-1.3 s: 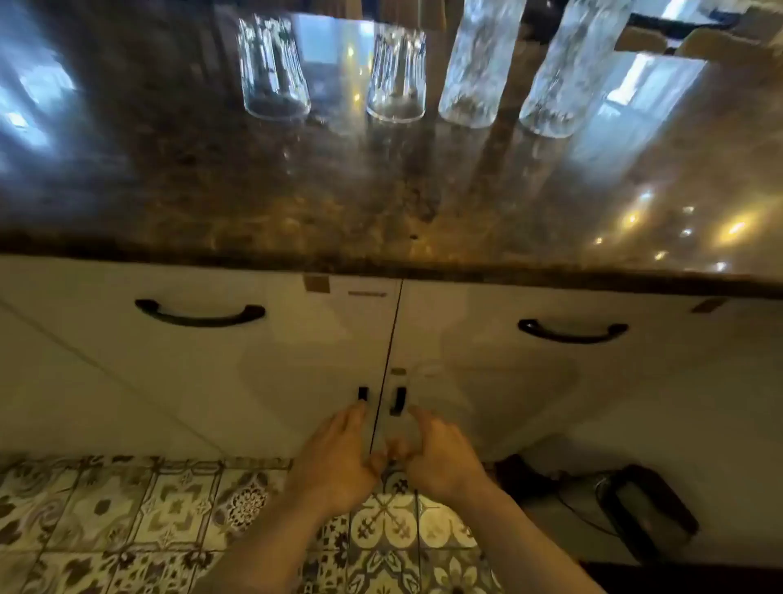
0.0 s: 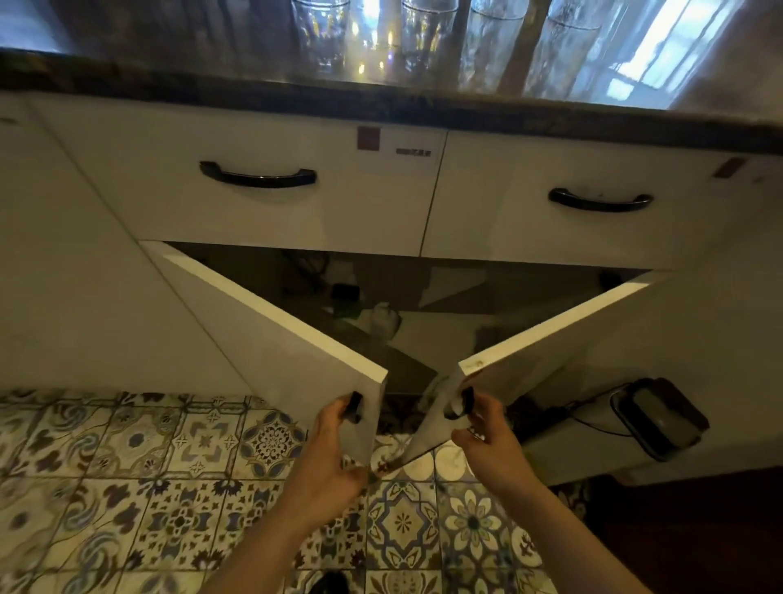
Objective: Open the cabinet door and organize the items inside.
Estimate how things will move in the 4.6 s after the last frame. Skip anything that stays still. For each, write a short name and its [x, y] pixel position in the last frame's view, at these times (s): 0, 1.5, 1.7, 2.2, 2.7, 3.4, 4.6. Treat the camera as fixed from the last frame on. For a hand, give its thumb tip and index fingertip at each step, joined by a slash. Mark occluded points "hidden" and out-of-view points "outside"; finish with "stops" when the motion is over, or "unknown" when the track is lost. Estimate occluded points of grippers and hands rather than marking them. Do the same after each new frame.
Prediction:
white cabinet door: [294, 361] [127, 423] stops
white cabinet door: [526, 367] [632, 433] [632, 433] [632, 433] [632, 433] [632, 433] hidden
small white pill bottle: hidden [362, 349] [362, 349] [362, 349] [362, 349] [362, 349] [336, 335]
left hand: [374, 468]/[351, 393] [299, 592]/[276, 528] [352, 501]/[325, 443] [406, 426]/[380, 374] [415, 371]/[385, 325] [361, 370]/[343, 339] [342, 341]/[336, 327]
right hand: [456, 427]/[468, 389] [507, 522]/[525, 489] [571, 519]/[592, 489] [493, 422]/[506, 386] [433, 371]/[449, 326] [375, 368]/[389, 346] [380, 330]/[393, 306]

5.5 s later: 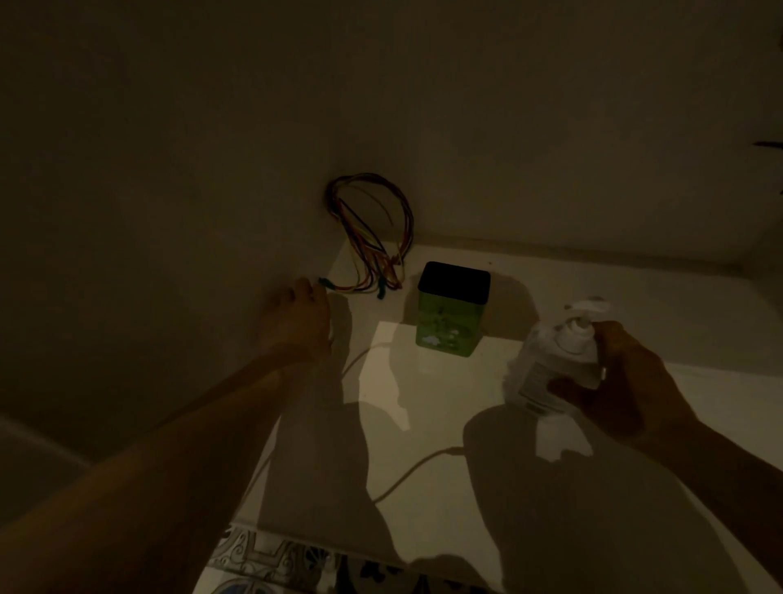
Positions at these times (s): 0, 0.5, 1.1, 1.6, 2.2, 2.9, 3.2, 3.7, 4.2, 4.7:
small white pill bottle: [353, 346] [310, 324] hidden hidden hidden hidden hidden hidden hidden hidden
white pump bottle: [553, 365] [431, 368] [327, 354] [310, 352] [298, 336] stops
green tin with black lid: [451, 307] [451, 307] [451, 307] [451, 307] [451, 306] [403, 360] [341, 412] [286, 416] [247, 403] [246, 406]
left hand: [331, 338]/[314, 287] [436, 414]/[437, 306] [324, 383]/[320, 317] [298, 370]/[293, 316] [315, 388]/[283, 343] [321, 428]/[312, 389] [304, 452]/[293, 410] [369, 529]/[305, 452] [375, 536]/[310, 452] [379, 558]/[322, 525]
right hand: [548, 390]/[570, 331] [414, 390]/[436, 326] [428, 363]/[448, 324] [439, 365]/[455, 327] [459, 323]/[481, 266] [400, 368]/[410, 304] [339, 420]/[342, 349] [282, 429]/[282, 362] [246, 415]/[246, 349] [250, 414]/[249, 355]

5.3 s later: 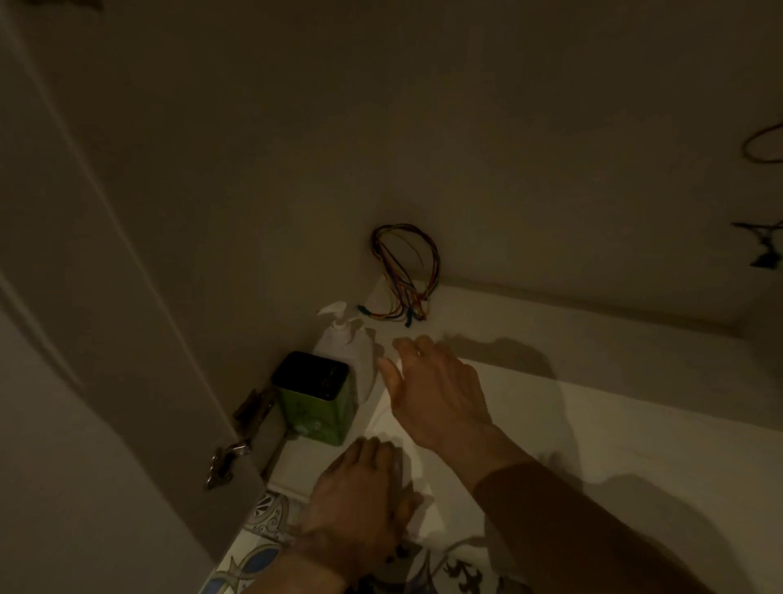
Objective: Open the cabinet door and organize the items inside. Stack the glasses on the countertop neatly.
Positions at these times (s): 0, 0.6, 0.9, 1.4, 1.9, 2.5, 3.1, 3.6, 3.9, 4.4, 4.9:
left hand: [424, 486]/[397, 432] [525, 364]/[493, 308] [588, 366]/[539, 309] unknown
right hand: [383, 357]/[397, 350] [560, 320]/[575, 320] [628, 331]/[638, 341] unknown

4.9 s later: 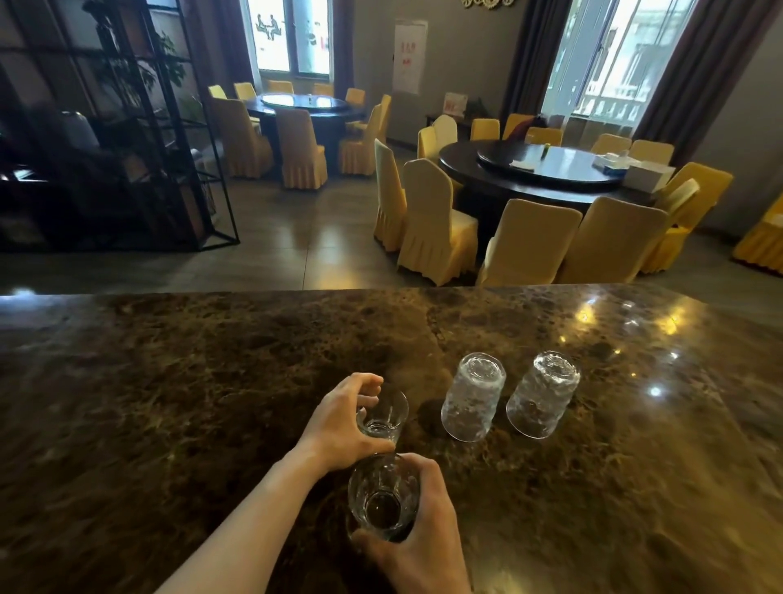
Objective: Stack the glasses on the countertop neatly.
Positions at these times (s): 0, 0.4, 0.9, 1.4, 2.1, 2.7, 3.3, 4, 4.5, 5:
tall textured glass: [472, 397] [472, 397] [472, 397] [472, 397] [482, 411] [464, 332] [472, 376] [464, 384] [470, 390] [469, 381]
tall textured glass: [542, 394] [542, 394] [542, 394] [542, 394] [536, 408] [534, 408] [533, 410] [576, 401] [547, 447] [498, 462]
left hand: [397, 447]/[382, 379] [395, 450]/[381, 382] [394, 455]/[380, 372] [425, 389]/[423, 338] [470, 402]/[500, 350] [490, 347]/[432, 328] [504, 400]/[464, 356] [498, 415]/[455, 369] [484, 420]/[444, 336] [435, 367]/[415, 327]
right hand: [346, 551]/[389, 463] [348, 547]/[392, 462] [347, 561]/[392, 447] [498, 432]/[497, 409] [546, 406]/[522, 356] [539, 402]/[514, 352] [545, 402]/[517, 356] [584, 421]/[605, 402] [522, 489]/[529, 426] [471, 507]/[493, 443]

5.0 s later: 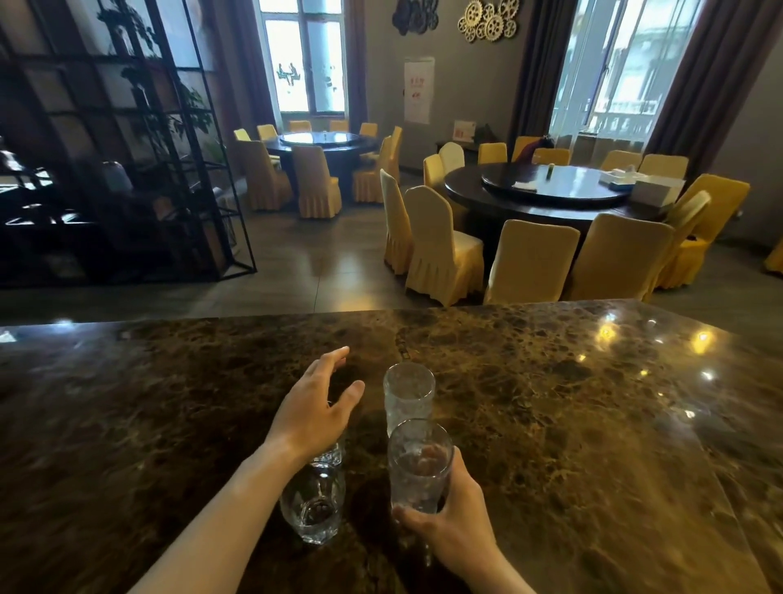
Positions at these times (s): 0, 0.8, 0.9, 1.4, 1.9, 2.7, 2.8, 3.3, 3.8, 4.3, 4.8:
short clear glass: [313, 505] [313, 505] [313, 505] [313, 505] [313, 505] [313, 505] [313, 505] [313, 505] [313, 505] [315, 500] [330, 491]
left hand: [360, 381]/[347, 345] [338, 394]/[328, 363] [340, 397]/[330, 364] [350, 402]/[339, 368] [365, 424]/[348, 385] [356, 494]/[333, 429] [344, 528]/[322, 450] outside/[249, 585] outside/[254, 553] [342, 556]/[273, 475] [347, 522]/[302, 464]
right hand: [388, 514]/[416, 453] [389, 525]/[416, 461] [391, 526]/[417, 463] [390, 538]/[417, 469] [451, 524]/[454, 473] [454, 514]/[463, 455] [451, 546]/[466, 486] outside outside [353, 528]/[348, 479] [326, 447]/[312, 394]

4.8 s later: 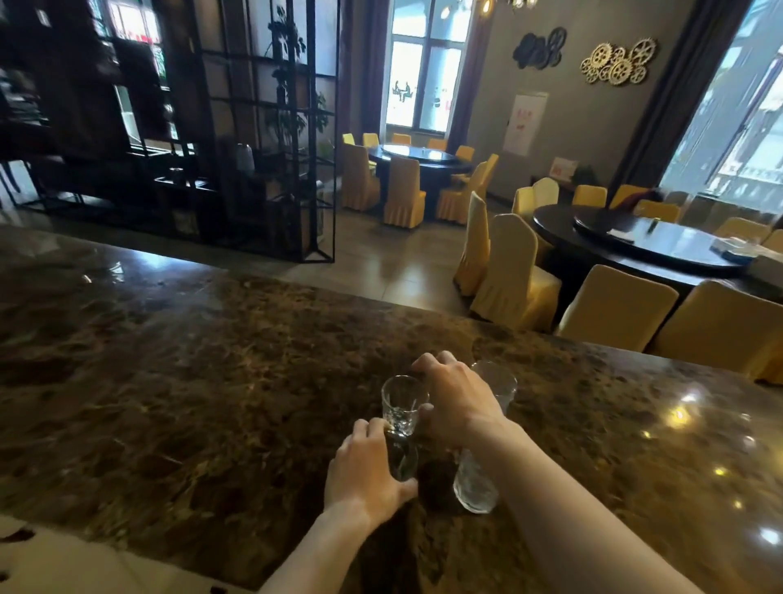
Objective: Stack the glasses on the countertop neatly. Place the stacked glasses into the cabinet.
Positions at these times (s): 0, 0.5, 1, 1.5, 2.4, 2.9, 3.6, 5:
short clear glass: [403, 404] [397, 410] [336, 465] outside outside outside [349, 577] [345, 583]
short clear glass: [398, 457] [339, 492] outside outside outside outside outside outside
left hand: [421, 479]/[390, 420] [374, 520]/[349, 430] outside/[263, 551] outside outside outside outside outside
right hand: [419, 408]/[415, 361] [398, 432]/[384, 377] [327, 499]/[311, 426] outside outside outside/[347, 582] [342, 591]/[348, 553] outside/[344, 559]

